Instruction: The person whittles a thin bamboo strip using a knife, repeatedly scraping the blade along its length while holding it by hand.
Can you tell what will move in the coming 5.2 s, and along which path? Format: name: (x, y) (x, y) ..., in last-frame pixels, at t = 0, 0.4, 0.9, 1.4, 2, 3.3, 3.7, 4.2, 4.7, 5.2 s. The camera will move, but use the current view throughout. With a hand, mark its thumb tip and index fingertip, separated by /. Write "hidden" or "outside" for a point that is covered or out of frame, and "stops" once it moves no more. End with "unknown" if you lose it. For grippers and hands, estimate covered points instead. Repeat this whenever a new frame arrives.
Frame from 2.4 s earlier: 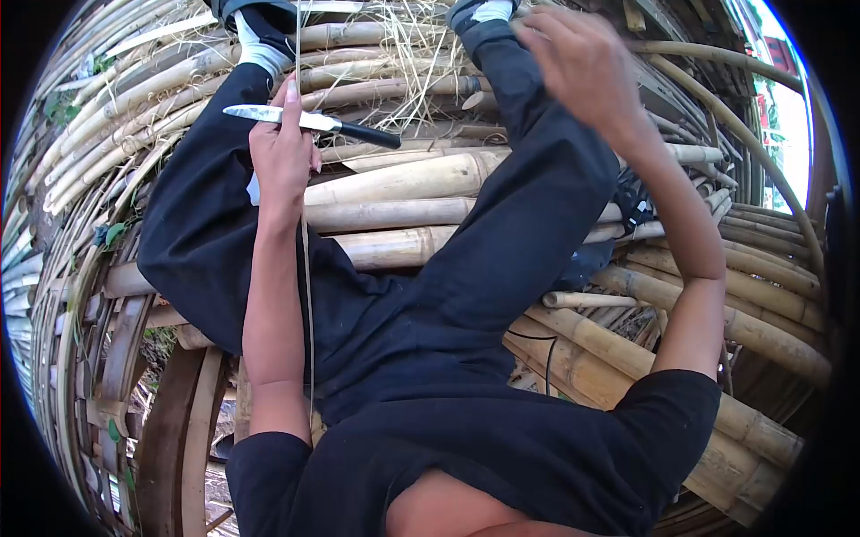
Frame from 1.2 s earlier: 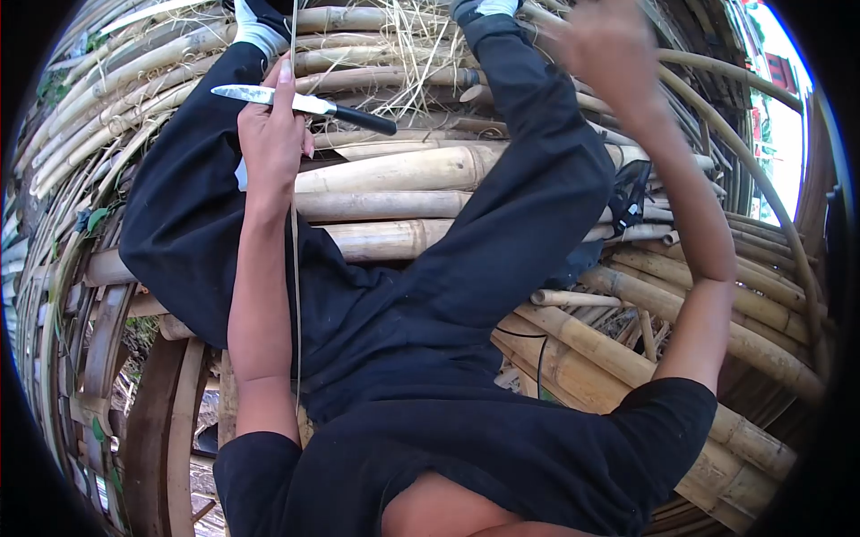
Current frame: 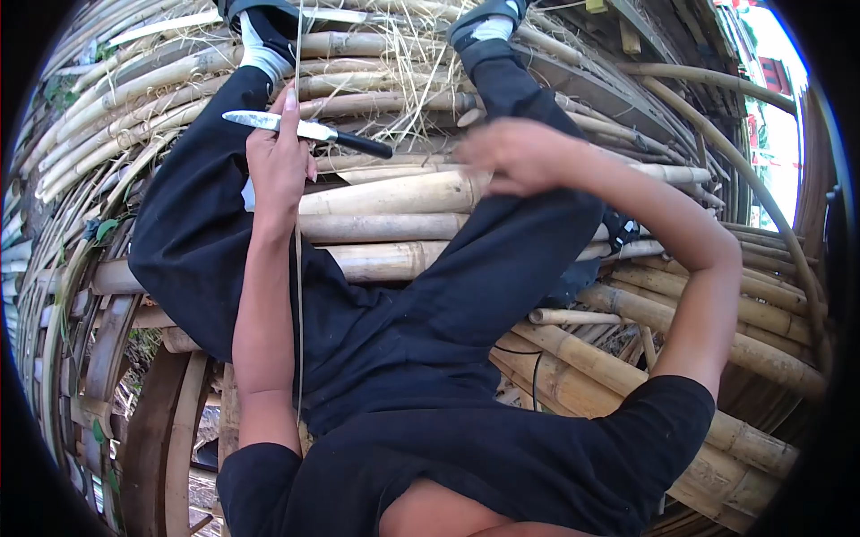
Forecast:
black-handled knife: (309, 130) (313, 128) (313, 129) (312, 130) (315, 130) (322, 133) (320, 130) (328, 129) (404, 89) (439, 54)
thin bamboo strip: (297, 195) (300, 194) (299, 186) (297, 191) (301, 191) (304, 189) (304, 192) (312, 153) (330, 151) (360, 138)
left hand: (294, 95)/(304, 83) (298, 93)/(308, 82) (299, 93)/(308, 84) (295, 95)/(303, 82) (302, 96)/(309, 82) (309, 96)/(315, 85) (307, 96)/(312, 83) (318, 95)/(328, 79) (339, 103)/(354, 97) (361, 122)/(379, 131)
right hand: (488, 185)/(478, 164) (617, 1)/(632, 5) (510, 58)/(518, 58) (542, 46)/(552, 55) (544, 53)/(550, 53) (434, 245)/(403, 218) (629, 59)/(632, 65) (346, 140)/(337, 106) (371, 77)/(375, 86) (410, 36)/(415, 48)

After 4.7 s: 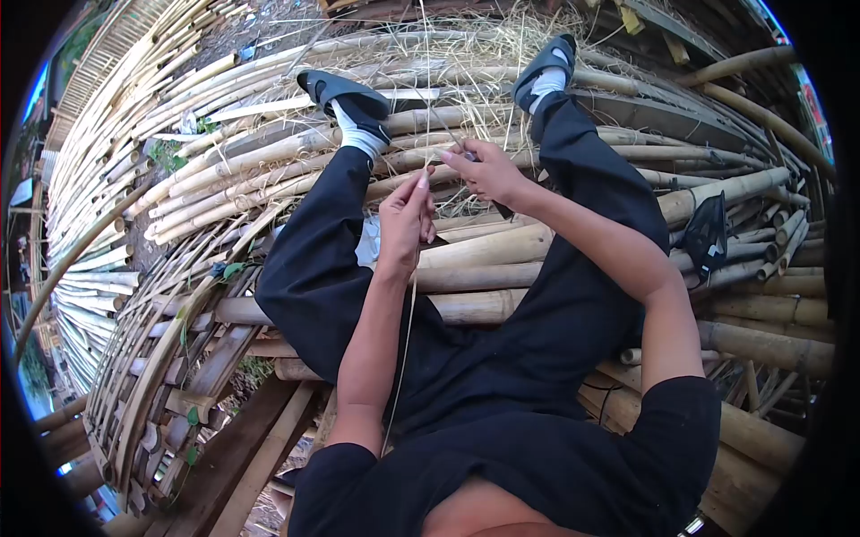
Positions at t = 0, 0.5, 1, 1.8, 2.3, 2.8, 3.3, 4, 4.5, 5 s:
black-handled knife: (473, 158) (496, 123) (445, 164) (436, 184) (469, 129) (462, 138) (485, 117) (469, 105) (467, 112) (456, 127)
thin bamboo strip: (422, 215) (445, 203) (423, 196) (419, 213) (427, 213) (436, 210) (441, 211) (431, 203) (427, 209) (424, 207)
left hand: (423, 177)/(435, 169) (442, 190)/(460, 196) (426, 186)/(439, 193) (419, 188)/(426, 195) (430, 200)/(438, 206) (441, 189)/(450, 189) (450, 197)/(461, 197) (435, 191)/(447, 195) (430, 194)/(440, 200) (427, 192)/(437, 198)
right hand: (444, 153)/(451, 159) (469, 112)/(476, 121) (447, 164)/(467, 172) (442, 180)/(454, 183) (470, 129)/(486, 143) (442, 143)/(446, 155) (464, 110)/(466, 124) (472, 107)/(482, 114) (471, 116)/(475, 119) (465, 146)/(464, 144)

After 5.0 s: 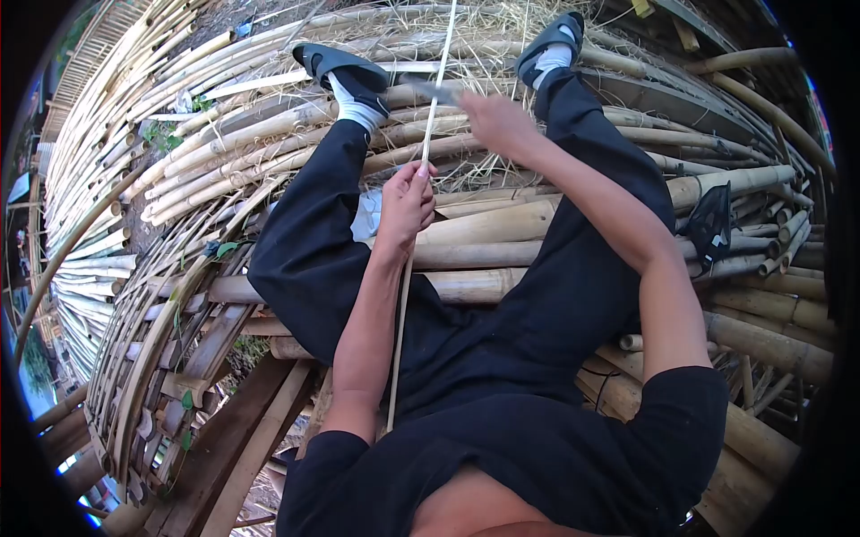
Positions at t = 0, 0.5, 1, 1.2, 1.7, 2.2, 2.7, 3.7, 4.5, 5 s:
black-handled knife: (457, 99) (460, 114) (462, 106) (453, 124) (442, 151) (443, 147) (440, 161) (433, 144) (478, 127) (491, 85)
thin bamboo strip: (422, 181) (422, 184) (421, 185) (416, 185) (416, 183) (419, 181) (417, 178) (413, 175) (394, 166) (426, 173)
left hand: (425, 166)/(435, 172) (427, 170)/(435, 175) (424, 177)/(424, 181) (421, 175)/(420, 179) (420, 172)/(420, 177) (424, 174)/(422, 181) (424, 175)/(423, 179) (425, 165)/(428, 171) (403, 157)/(413, 159) (430, 172)/(439, 179)
right hand: (466, 118)/(465, 117) (465, 114)/(470, 114) (470, 110)/(477, 112) (456, 129)/(461, 129) (445, 152)/(454, 152) (447, 142)/(458, 145) (444, 159)/(453, 161) (424, 148)/(433, 158) (466, 130)/(481, 130) (473, 79)/(475, 93)

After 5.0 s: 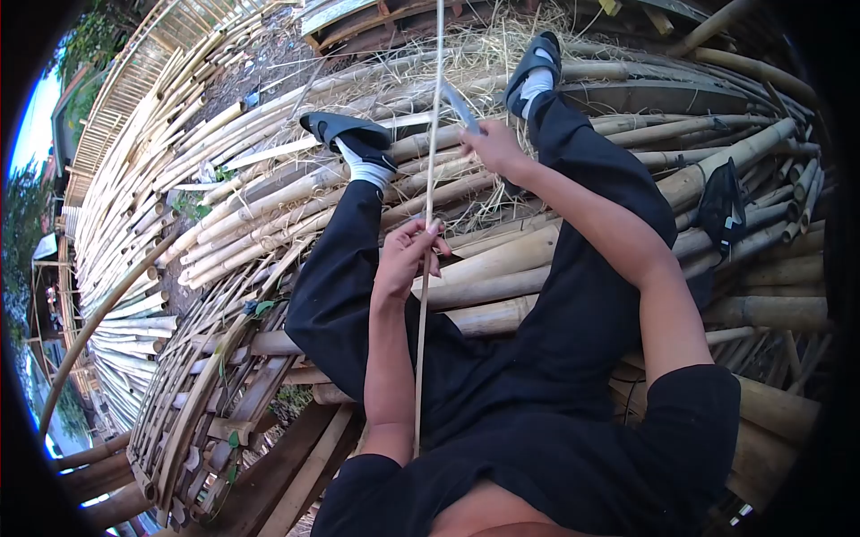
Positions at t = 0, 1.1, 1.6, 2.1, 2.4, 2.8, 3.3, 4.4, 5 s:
black-handled knife: (476, 128) (486, 126) (457, 172) (424, 193) (423, 195) (422, 194) (467, 136) (440, 179) (477, 121)
thin bamboo strip: (429, 222) (453, 213) (435, 215) (424, 206) (424, 207) (421, 207) (420, 207) (413, 210) (452, 220)
left hand: (432, 221)/(442, 225) (462, 207)/(474, 205) (438, 202)/(451, 204) (426, 203)/(435, 202) (427, 207)/(437, 209) (423, 200)/(430, 199) (421, 204)/(427, 194) (414, 202)/(427, 201) (452, 224)/(463, 227)
right hand: (457, 127)/(464, 139) (463, 124)/(467, 133) (446, 180)/(459, 179) (449, 202)/(420, 189) (452, 198)/(418, 189) (444, 197)/(414, 192) (455, 138)/(436, 122) (445, 183)/(418, 176) (457, 120)/(460, 127)

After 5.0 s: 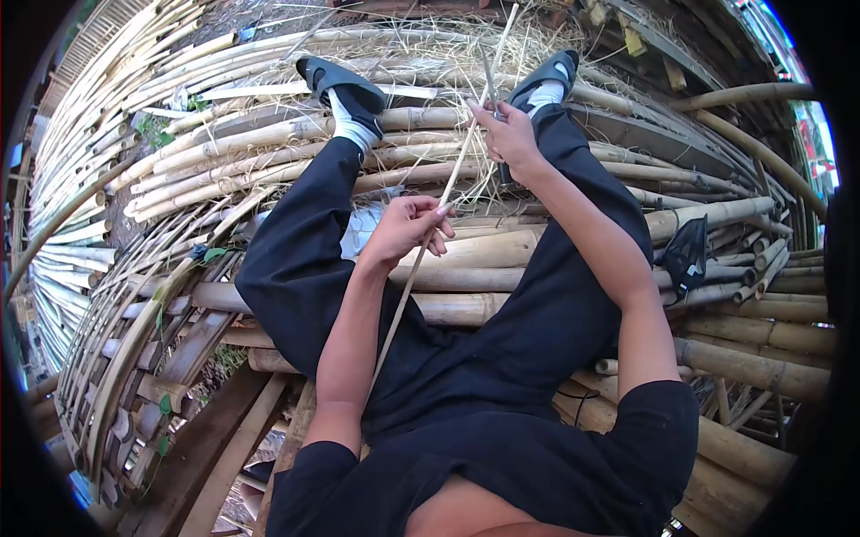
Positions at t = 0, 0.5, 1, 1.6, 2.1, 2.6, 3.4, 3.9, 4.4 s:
black-handled knife: (494, 110) (446, 161) (442, 180) (474, 129) (441, 169) (447, 177) (477, 127) (445, 180) (468, 134)
thin bamboo strip: (443, 201) (418, 200) (419, 203) (419, 201) (415, 205) (420, 208) (433, 211) (418, 208) (420, 205)
left hand: (445, 204)/(453, 210) (424, 178)/(435, 179) (427, 185)/(431, 196) (426, 181)/(433, 178) (422, 178)/(438, 182) (426, 182)/(435, 190) (438, 190)/(451, 194) (427, 183)/(436, 195) (426, 176)/(436, 173)
right hand: (476, 104)/(475, 111) (453, 168)/(460, 167) (443, 181)/(459, 184) (461, 122)/(469, 134) (446, 172)/(451, 178) (447, 174)/(462, 174) (454, 123)/(459, 138) (446, 179)/(460, 181) (469, 130)/(470, 133)

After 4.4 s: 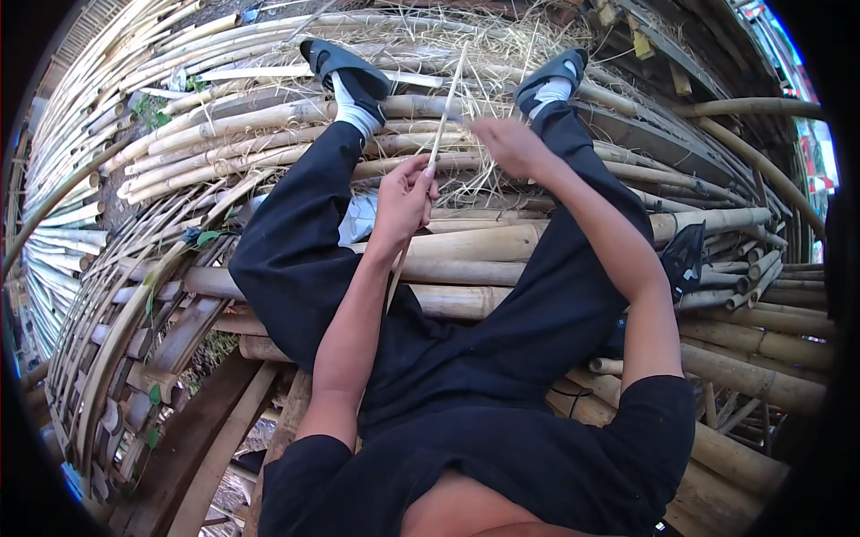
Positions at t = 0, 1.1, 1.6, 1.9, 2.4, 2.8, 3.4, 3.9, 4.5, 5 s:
black-handled knife: (476, 125) (528, 104) (449, 159) (453, 155) (502, 99) (489, 124) (513, 92) (480, 135) (512, 118) (517, 108)
thin bamboo strip: (423, 195) (422, 183) (422, 193) (420, 197) (437, 204) (434, 206) (424, 204) (432, 213) (450, 183) (450, 178)
left hand: (431, 165)/(441, 162) (431, 160)/(436, 150) (435, 164)/(443, 173) (432, 165)/(439, 172) (451, 178)/(459, 181) (456, 165)/(468, 165) (443, 165)/(455, 164) (454, 167)/(465, 164) (463, 181)/(466, 189) (459, 176)/(466, 187)
right hand: (477, 121)/(478, 124) (522, 82)/(528, 92) (452, 163)/(465, 164) (459, 156)/(470, 155) (484, 91)/(491, 104) (468, 115)/(479, 134) (514, 100)/(509, 96) (454, 130)/(460, 145) (486, 95)/(487, 105) (488, 87)/(491, 102)

